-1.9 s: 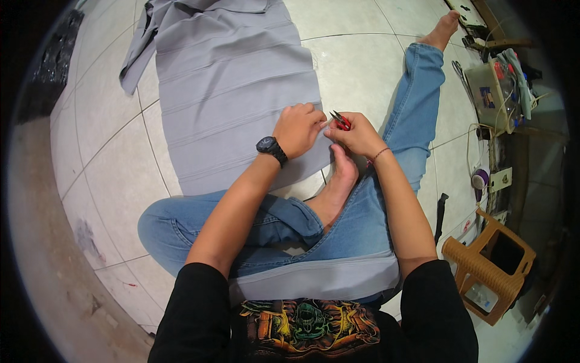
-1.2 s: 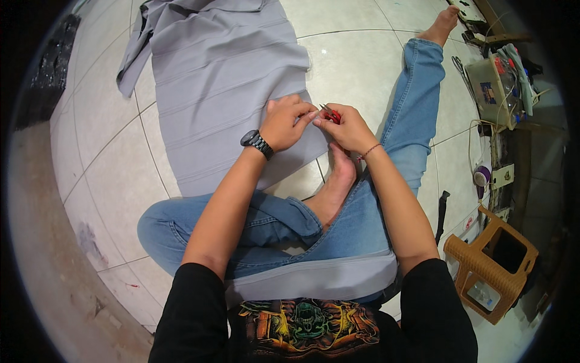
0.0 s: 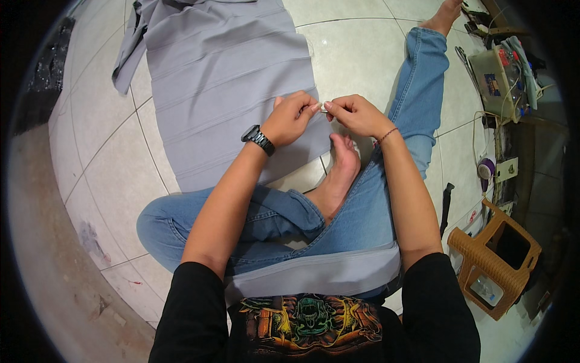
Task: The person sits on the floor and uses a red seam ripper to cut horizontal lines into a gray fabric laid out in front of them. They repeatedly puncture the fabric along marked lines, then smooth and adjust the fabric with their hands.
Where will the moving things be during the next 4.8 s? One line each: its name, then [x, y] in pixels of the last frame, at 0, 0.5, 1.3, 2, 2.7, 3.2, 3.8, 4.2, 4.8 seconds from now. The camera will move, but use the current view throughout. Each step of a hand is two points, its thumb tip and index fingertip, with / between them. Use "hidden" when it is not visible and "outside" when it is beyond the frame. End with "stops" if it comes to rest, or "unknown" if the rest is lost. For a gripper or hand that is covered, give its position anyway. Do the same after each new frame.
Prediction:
red thread snips: [329, 110] [329, 110] [341, 110] [333, 104] [331, 103] [348, 86] [361, 88] [329, 89] [329, 92]
left hand: [317, 108]/[313, 110] [318, 108]/[314, 111] [318, 108]/[315, 109] [314, 102]/[311, 102] [317, 104]/[314, 102] [314, 110]/[317, 102] [323, 139]/[329, 122] [314, 117]/[314, 97] [310, 111]/[293, 78]
right hand: [325, 106]/[330, 121] [325, 107]/[331, 120] [321, 112]/[330, 122] [315, 114]/[323, 116] [319, 108]/[323, 113] [337, 92]/[335, 97] [351, 85]/[354, 86] [318, 91]/[327, 92] [320, 94]/[328, 94]

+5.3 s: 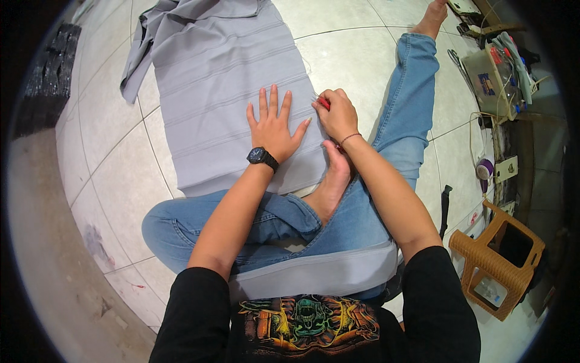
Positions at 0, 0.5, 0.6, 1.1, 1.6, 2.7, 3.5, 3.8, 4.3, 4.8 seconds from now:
red thread snips: [324, 103] [338, 91] [335, 88] [402, 81] [330, 74] [331, 93] [332, 92] [334, 89] [322, 88] [335, 82]
right hand: [316, 103]/[323, 103] [324, 90]/[324, 92] [322, 92]/[321, 94] [395, 79]/[396, 73] [319, 79]/[325, 78] [325, 98]/[333, 95] [325, 96]/[331, 93] [323, 95]/[331, 90] [305, 91]/[313, 89] [318, 83]/[319, 88]

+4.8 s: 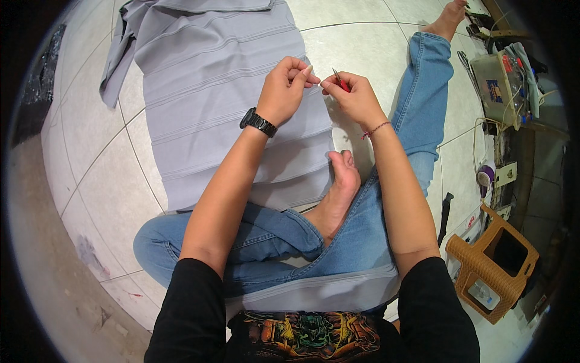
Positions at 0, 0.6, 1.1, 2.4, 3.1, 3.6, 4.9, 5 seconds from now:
red thread snips: [342, 83] [341, 91] [332, 91] [324, 65] [340, 71] [397, 64] [332, 71] [343, 68]
left hand: [308, 69]/[309, 71] [308, 65]/[309, 67] [307, 64]/[309, 66] [325, 105]/[329, 94] [312, 103]/[326, 72] [316, 104]/[310, 71] [323, 108]/[305, 72] [324, 110]/[307, 73]
right hand: [323, 84]/[323, 89] [328, 93]/[335, 87] [322, 97]/[328, 91] [321, 73]/[323, 61] [327, 82]/[321, 67] [390, 63]/[390, 58] [312, 79]/[327, 80] [318, 74]/[331, 74]

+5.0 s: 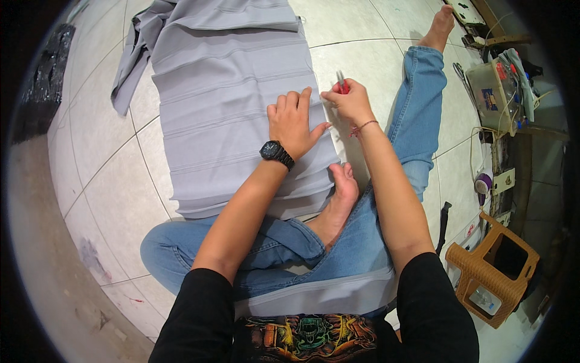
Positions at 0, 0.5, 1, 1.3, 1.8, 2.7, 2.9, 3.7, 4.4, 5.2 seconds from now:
red thread snips: [343, 84] [343, 84] [350, 81] [338, 83] [334, 82] [346, 88] [397, 77] [341, 90] [331, 89] [350, 92]
left hand: [325, 125]/[309, 90] [329, 130]/[316, 92] [327, 139]/[338, 100] [328, 144]/[341, 103] [329, 145]/[341, 103] [319, 133]/[296, 84] [311, 139]/[288, 92] [324, 132]/[316, 101] [337, 151]/[339, 110] [313, 134]/[290, 86]
right hand: [320, 90]/[332, 91] [322, 91]/[336, 90] [338, 85]/[346, 81] [334, 88]/[336, 80] [331, 86]/[333, 77] [331, 91]/[333, 99] [390, 66]/[391, 70] [324, 95]/[326, 104] [327, 94]/[331, 88] [329, 96]/[332, 102]

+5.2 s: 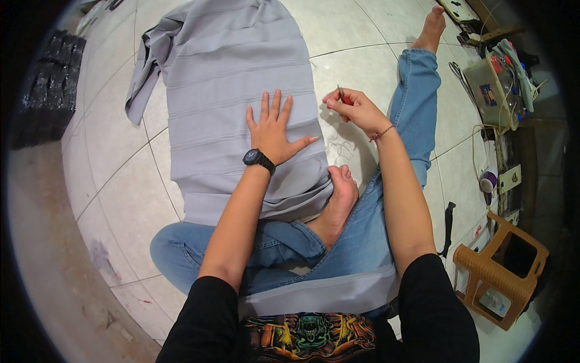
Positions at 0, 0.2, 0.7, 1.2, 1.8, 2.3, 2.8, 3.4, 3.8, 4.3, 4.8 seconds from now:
red thread snips: [344, 98] [373, 77] [326, 95] [335, 92] [343, 88] [340, 87] [343, 83] [340, 87] [333, 90] [337, 86] [338, 81]
left hand: [313, 140]/[289, 96] [311, 142]/[287, 99] [311, 166]/[290, 127] [321, 134]/[312, 108] [323, 131]/[325, 111] [323, 127]/[319, 112] [322, 120]/[318, 116] [329, 124]/[327, 112] [331, 128]/[329, 117] [332, 127]/[329, 118] [324, 119]/[322, 116]
right hand: [325, 102]/[328, 108] [368, 74]/[367, 80] [317, 99]/[328, 97] [317, 96]/[325, 104] [325, 92]/[330, 97] [326, 87]/[329, 92] [323, 90]/[329, 92] [332, 93]/[329, 94] [315, 94]/[321, 93] [324, 86]/[327, 89] [329, 87]/[326, 86]

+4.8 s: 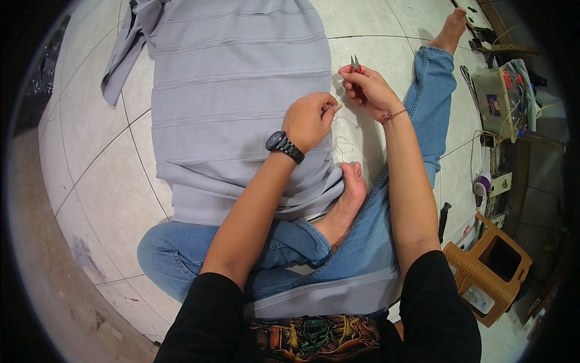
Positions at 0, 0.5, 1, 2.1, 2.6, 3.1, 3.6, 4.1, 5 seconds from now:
red thread snips: [356, 69] [375, 62] [353, 86] [360, 98] [344, 101] [349, 83] [356, 95] [357, 92] [338, 79]
left hand: [337, 108]/[333, 104] [335, 108]/[332, 105] [340, 114]/[340, 105] [324, 115]/[338, 98] [302, 106]/[301, 84] [299, 102]/[290, 76] [300, 103]/[290, 76] [303, 104]/[292, 75] [306, 114]/[291, 81]
right hand: [345, 74]/[341, 72] [359, 63]/[358, 63] [348, 91]/[351, 81] [342, 103]/[348, 97] [334, 109]/[334, 99] [333, 86]/[336, 99] [349, 99]/[354, 98] [351, 90]/[354, 89] [330, 78]/[334, 77]

